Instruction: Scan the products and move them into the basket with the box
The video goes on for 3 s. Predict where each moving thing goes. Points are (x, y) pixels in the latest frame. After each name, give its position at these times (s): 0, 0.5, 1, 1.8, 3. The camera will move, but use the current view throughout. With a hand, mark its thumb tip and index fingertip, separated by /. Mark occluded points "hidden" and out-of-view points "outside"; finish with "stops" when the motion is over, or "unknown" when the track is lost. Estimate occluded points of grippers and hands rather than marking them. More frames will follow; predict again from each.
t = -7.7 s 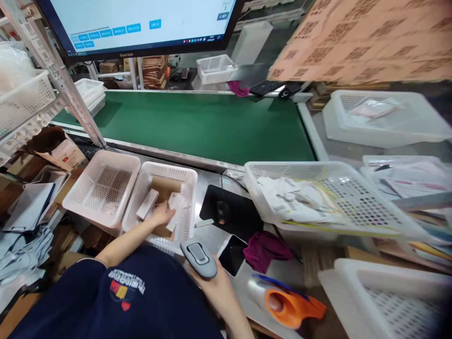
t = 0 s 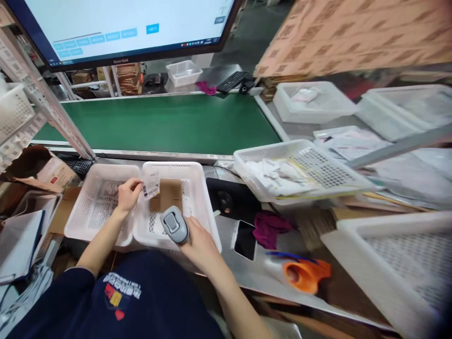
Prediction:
gray barcode scanner: (174, 225) (212, 256) (182, 225) (199, 247) (181, 243)
small labeled packet: (150, 186) (155, 196) stops
clear packet with pink item: (110, 191) (118, 193) (145, 182) (162, 196) (162, 196)
clear packet with pink item: hidden hidden hidden (124, 189) (164, 223)
clear packet with pink item: hidden (117, 225) (117, 225) (117, 225) (125, 203)
left hand: (140, 184)/(143, 184) (118, 187)/(113, 186) (141, 185)/(140, 182) (128, 188)/(124, 186) (127, 211)/(125, 207)
right hand: (181, 238)/(174, 222) (202, 260)/(206, 256) (190, 238)/(182, 214) (197, 255)/(194, 242) (191, 254)/(177, 232)

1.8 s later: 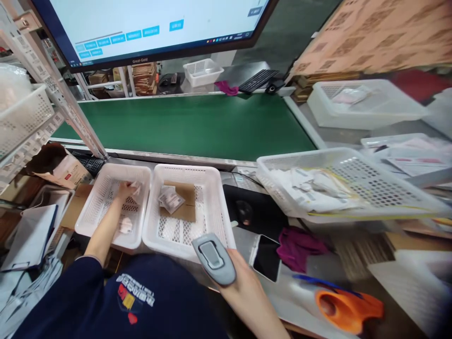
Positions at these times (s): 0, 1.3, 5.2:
gray barcode scanner: (214, 259) (193, 253) hidden
clear packet with pink item: (134, 189) (176, 229) hidden
clear packet with pink item: (126, 225) (135, 204) hidden
left hand: (139, 188)/(135, 186) (137, 213)/(134, 208) (125, 185)/(127, 182)
right hand: (211, 268)/(208, 253) (204, 266)/(189, 240) unknown

